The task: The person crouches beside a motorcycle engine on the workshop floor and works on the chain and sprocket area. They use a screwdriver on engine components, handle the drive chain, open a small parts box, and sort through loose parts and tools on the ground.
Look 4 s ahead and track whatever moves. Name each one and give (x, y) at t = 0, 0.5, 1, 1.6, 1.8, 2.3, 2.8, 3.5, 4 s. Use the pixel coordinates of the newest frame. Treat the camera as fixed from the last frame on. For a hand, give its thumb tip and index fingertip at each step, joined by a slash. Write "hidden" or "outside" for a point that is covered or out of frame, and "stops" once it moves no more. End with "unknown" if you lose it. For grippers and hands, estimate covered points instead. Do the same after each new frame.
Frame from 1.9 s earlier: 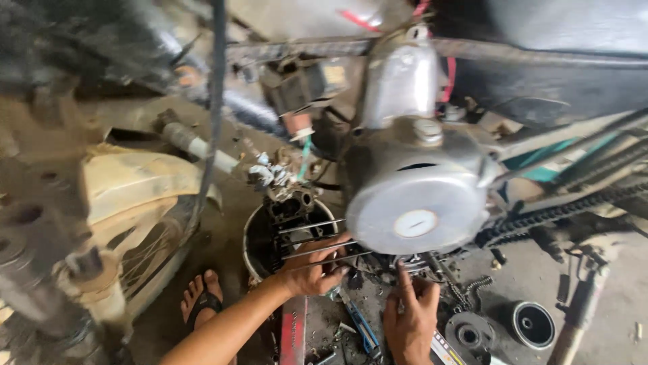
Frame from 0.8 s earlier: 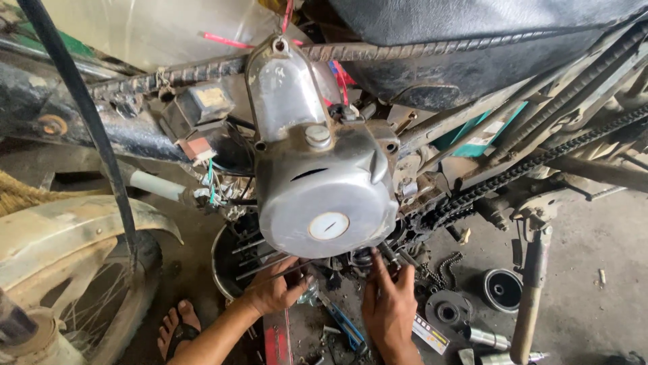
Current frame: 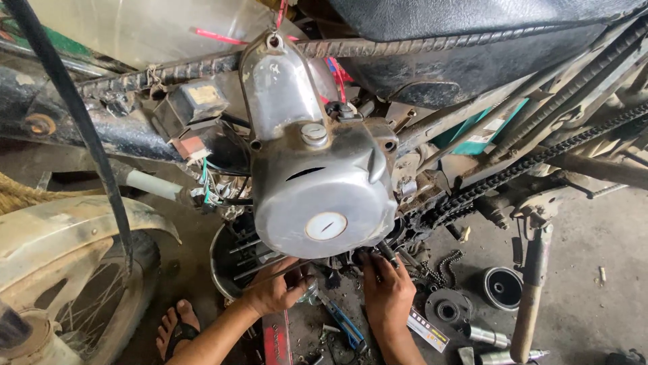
left hand: (309, 280)/(307, 256) (312, 299)/(311, 267) outside/(355, 352) outside/(367, 328) outside/(368, 335) outside/(365, 337) outside/(375, 328) outside/(373, 329) outside/(378, 332)
right hand: (367, 262)/(372, 253) (367, 258)/(374, 250) (386, 261)/(393, 253) (386, 262)/(392, 257) (385, 259)/(393, 254) (390, 258)/(397, 254) (384, 259)/(391, 255) (390, 255)/(392, 251) (403, 266)/(403, 270)

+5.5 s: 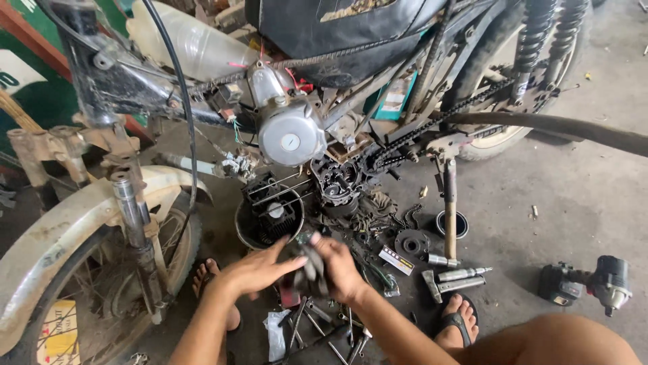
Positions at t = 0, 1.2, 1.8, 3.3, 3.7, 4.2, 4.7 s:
small printed parts box: (396, 261) (396, 261) (396, 261) (342, 243) (335, 244) (332, 244) (326, 252)
dark greasy rag: (307, 266) (333, 258) (330, 250) hidden hidden hidden hidden
left hand: (305, 266)/(288, 250) (328, 261)/(328, 229) (313, 265)/(314, 247) (307, 240)/(309, 235) (315, 234)/(316, 231) (318, 230)/(316, 225) (312, 239)/(312, 232)
right hand: (309, 241)/(305, 260) (336, 244)/(329, 247) (328, 248)/(329, 249) (347, 247)/(346, 246) (342, 242)/(341, 241) (341, 236)/(339, 231) (341, 231)/(341, 229)

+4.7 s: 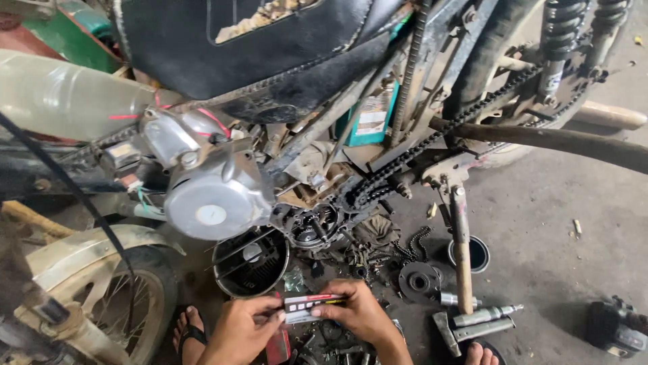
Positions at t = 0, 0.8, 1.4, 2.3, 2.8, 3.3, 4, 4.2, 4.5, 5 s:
small printed parts box: (312, 307) (274, 306) (241, 362) (394, 265) stops
red plastic packet: hidden hidden hidden (317, 291) (321, 284) (315, 283) (315, 295) (312, 298) (312, 302) (303, 305)
left hand: (281, 316)/(282, 301) (245, 280)/(263, 278) (258, 279)/(284, 306) (301, 305)/(301, 295) (308, 309)/(309, 305) (307, 314)/(307, 310) (314, 319)/(318, 317) (308, 319)/(313, 321) (306, 322)/(309, 322) (303, 325)/(307, 318)
right hand: (314, 312)/(316, 306) (299, 324)/(296, 290) outside/(231, 364) (326, 284)/(324, 285) (328, 280)/(331, 277) (330, 271)/(338, 288) (329, 274)/(330, 286) (323, 278)/(326, 293) (321, 281)/(324, 295) (311, 288)/(317, 301)

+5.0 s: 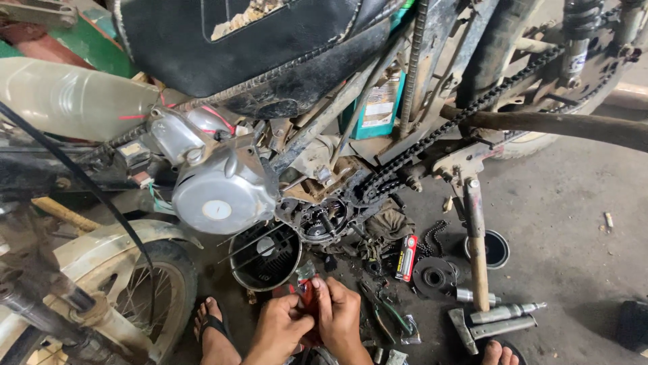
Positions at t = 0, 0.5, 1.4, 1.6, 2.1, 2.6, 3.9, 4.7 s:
red plastic packet: (309, 298) (303, 292) (275, 313) (272, 320) (283, 312) (283, 321) (369, 326) (364, 335)
thin metal timing chain: hidden hidden hidden hidden (301, 279) (289, 297) (304, 287) (345, 253)
left hand: (310, 318)/(314, 311) (305, 303)/(303, 297) (293, 303)/(290, 289) (289, 300)/(281, 294) (262, 287)/(261, 281) (272, 286)/(274, 280) (254, 273)/(259, 266) (296, 248)/(296, 242)
right hand: (315, 282)/(322, 295) (326, 273)/(329, 271) (301, 307)/(297, 286) (302, 311)/(298, 286) (305, 305)/(304, 287) (301, 310)/(300, 292) (324, 295)/(325, 276) (355, 260)/(359, 249)

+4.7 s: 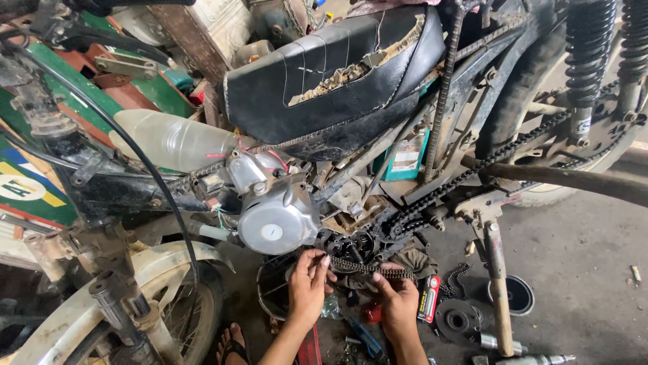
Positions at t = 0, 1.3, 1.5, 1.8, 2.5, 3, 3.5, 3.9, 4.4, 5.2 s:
thin metal timing chain: (369, 269) (361, 264) (361, 263) (350, 256) (348, 252) (349, 255) (345, 253) (346, 256) (347, 254) (309, 261)
left hand: (327, 260)/(327, 256) (333, 273)/(332, 257) (317, 267)/(312, 262) (325, 274)/(319, 257) (324, 269)/(317, 257) (324, 275)/(319, 261) (300, 273)/(299, 263) (320, 276)/(315, 266) (326, 279)/(318, 262) (272, 273)/(267, 258)
right hand: (377, 276)/(381, 267) (349, 270)/(357, 253) (348, 265)/(358, 252) (341, 260)/(362, 250) (338, 261)/(359, 262) (343, 263)/(356, 251) (358, 271)/(366, 256) (354, 268)/(362, 251) (345, 270)/(358, 251) (365, 263)/(368, 247)

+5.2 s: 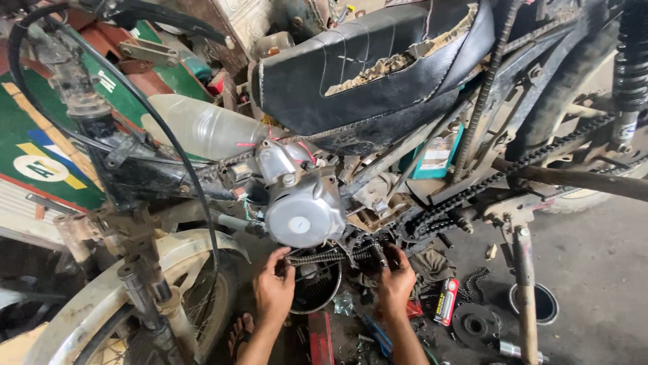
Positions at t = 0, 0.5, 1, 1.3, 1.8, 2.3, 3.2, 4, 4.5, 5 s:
thin metal timing chain: (329, 255) (328, 252) (328, 263) (323, 254) (326, 251) (326, 256) (329, 254) (335, 269) (320, 268) hidden
left hand: (292, 266)/(288, 250) (288, 257)/(280, 241) (284, 272)/(282, 262) (281, 262)/(278, 249) (284, 258)/(276, 243) (286, 262)/(278, 243) (289, 259)/(276, 237) (306, 296)/(305, 285) (303, 285)/(301, 283) (320, 255)/(317, 247)
right hand: (385, 261)/(388, 245) (385, 250)/(383, 251) (384, 250)/(389, 248) (379, 262)/(383, 255) (377, 258)/(383, 252) (382, 260)/(389, 242) (378, 261)/(381, 257) (377, 277)/(379, 275) (383, 284)/(383, 282) (372, 288)/(373, 284)

